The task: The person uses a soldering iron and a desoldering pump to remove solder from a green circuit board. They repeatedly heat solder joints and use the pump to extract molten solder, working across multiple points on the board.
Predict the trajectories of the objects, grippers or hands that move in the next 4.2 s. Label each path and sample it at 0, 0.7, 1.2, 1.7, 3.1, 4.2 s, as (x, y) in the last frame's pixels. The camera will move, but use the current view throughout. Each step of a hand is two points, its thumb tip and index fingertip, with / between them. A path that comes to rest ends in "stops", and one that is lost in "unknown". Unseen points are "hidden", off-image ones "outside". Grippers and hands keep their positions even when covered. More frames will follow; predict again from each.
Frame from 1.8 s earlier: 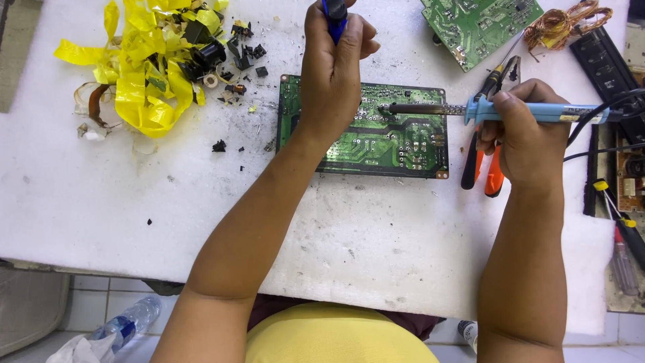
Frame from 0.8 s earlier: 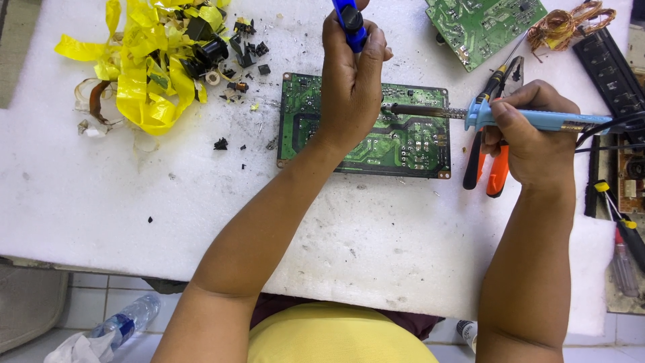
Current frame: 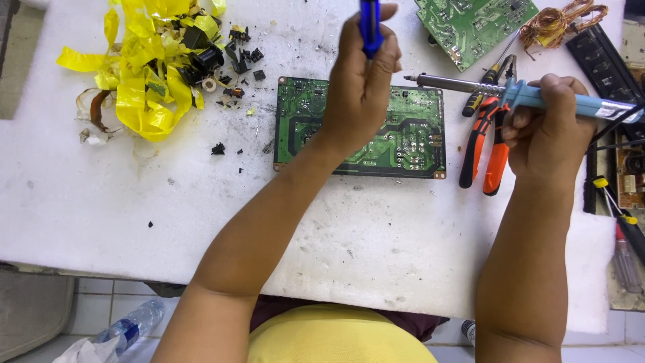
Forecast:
light blue soldering iron: (524, 95) (491, 104) (480, 103) (478, 104) (444, 119) (428, 124)
blue and silver desoldering pump: (371, 48) (289, 44) (316, 39) (317, 35) (291, 38) (306, 46)
left hand: (392, 45)/(395, 17) outside/(282, 19) (326, 17)/(326, 12) (332, 16)/(332, 5) (315, 14)/outside (325, 35)/outside
right hand: (548, 80)/(543, 97) (508, 84)/(503, 102) (492, 84)/(490, 98) (491, 85)/(487, 100) (456, 96)/(452, 113) (440, 103)/(435, 117)

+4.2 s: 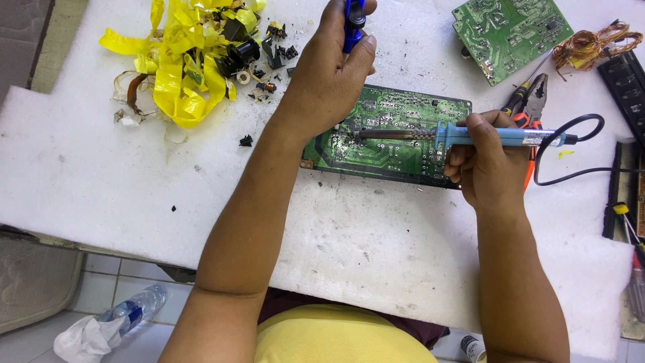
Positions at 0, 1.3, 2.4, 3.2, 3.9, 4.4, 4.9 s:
light blue soldering iron: (459, 135) (587, 132) (551, 129) (542, 134) stops
blue and silver desoldering pump: (350, 48) (389, 51) (434, 85) (439, 90) (443, 93) (448, 93) (453, 99)
left hand: (371, 39)/outside (410, 40)/(413, 15) (455, 84)/(461, 60) (458, 93)/(465, 67) (463, 94)/(471, 69) (469, 94)/(476, 70) (474, 101)/(479, 75)
right hand: (473, 116)/(466, 129) (634, 105)/(600, 131) (576, 100)/(559, 122) (557, 118)/(546, 123) (546, 125)/(539, 127) (543, 116)/(539, 124) (546, 120)/(535, 124)

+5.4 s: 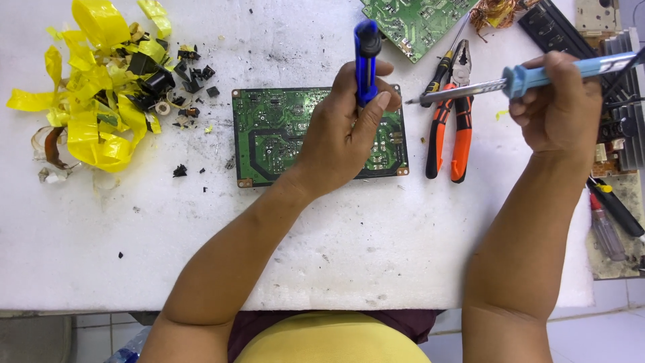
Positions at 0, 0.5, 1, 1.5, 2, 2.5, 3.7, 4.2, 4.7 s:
light blue soldering iron: (528, 79) (506, 76) (439, 104) (433, 104) (435, 115) (434, 123) (507, 76) (472, 87) (450, 89)
blue and silver desoldering pump: (367, 95) (240, 86) (266, 74) (297, 82) (315, 77) (319, 79) (326, 78) (226, 71) (251, 57)
left hand: (383, 98)/(386, 70) (183, 28)/(266, 95) (257, 41)/(269, 30) (303, 56)/(327, 44) (331, 78)/(345, 49) (333, 84)/(346, 46) (345, 81)/(352, 55) (203, 26)/(225, 49) (255, 33)/(256, 32)
right hand: (550, 54)/(529, 71) (528, 51)/(505, 70) (450, 80)/(437, 96) (440, 81)/(430, 97) (438, 100)/(435, 106) (434, 114)/(431, 113) (529, 54)/(509, 68) (488, 65)/(474, 78) (463, 67)/(449, 82)

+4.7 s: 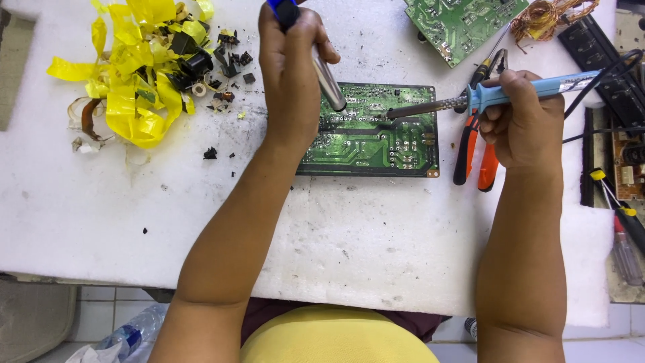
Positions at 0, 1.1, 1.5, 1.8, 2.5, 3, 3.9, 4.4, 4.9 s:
light blue soldering iron: (490, 96) (489, 97) (489, 98) (489, 102) (485, 112) (474, 129) (464, 141) (483, 114) (487, 104)
blue and silver desoldering pump: (305, 43) (340, 54) (341, 56) (342, 58) (336, 54) (340, 55) (343, 58) (348, 59) (352, 62)
left hand: (313, 20)/(314, 20) (361, 45)/(358, 13) (363, 45)/(358, 13) (368, 47)/(357, 16) (363, 44)/(346, 11) (366, 46)/(347, 12) (369, 49)/(347, 12) (371, 48)/(357, 22) (375, 52)/(362, 27)
right hand: (506, 75)/(490, 88) (508, 71)/(490, 88) (506, 71)/(488, 88) (505, 73)/(494, 93) (484, 92)/(503, 107) (478, 109)/(495, 123) (470, 120)/(479, 138) (489, 91)/(499, 115) (486, 83)/(499, 105)

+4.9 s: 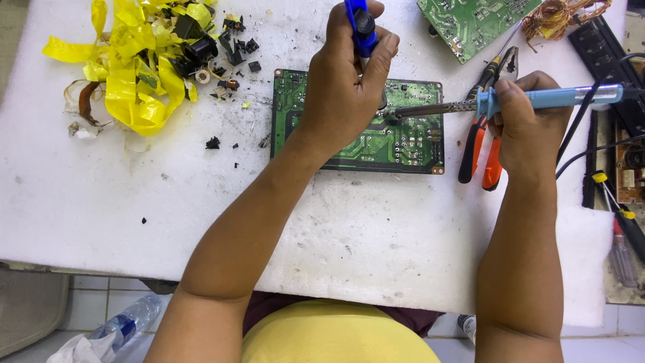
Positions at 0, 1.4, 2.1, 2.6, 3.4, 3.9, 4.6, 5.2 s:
light blue soldering iron: (498, 102) (558, 95) (510, 94) (480, 97) (476, 97) (476, 95) (475, 97) (469, 107)
blue and silver desoldering pump: (367, 52) (294, 48) (311, 29) (326, 29) (334, 33) (334, 33) (334, 33) (340, 33)
left hand: (391, 43)/(379, 15) outside/(317, 41) outside (347, 15)/outside (356, 21)/outside (356, 22)/outside (357, 24)/outside (363, 26)/outside
right hand: (498, 81)/(510, 103) (585, 67)/(562, 88) (529, 69)/(512, 85) (493, 72)/(484, 91) (492, 72)/(485, 88) (491, 72)/(487, 90) (486, 74)/(483, 91) (469, 92)/(479, 99)

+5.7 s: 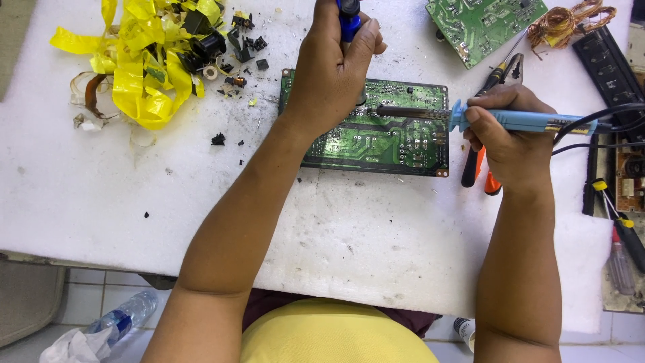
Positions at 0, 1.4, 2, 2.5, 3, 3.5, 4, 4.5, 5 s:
light blue soldering iron: (472, 117) (503, 94) (469, 97) (455, 93) (450, 97) (448, 97) (436, 108) (427, 118) (427, 120)
blue and silver desoldering pump: (350, 36) (292, 30) (310, 18) stops
left hand: (374, 27)/outside outside outside outside outside outside outside outside (329, 0)/outside
right hand: (471, 110)/(476, 106) (524, 73)/(508, 90) (488, 79)/(474, 87) (469, 79)/(459, 85) (457, 90)/(457, 86) (453, 92)/(453, 86) (438, 112)/(440, 99) (421, 121)/(424, 113) (416, 126)/(420, 117)

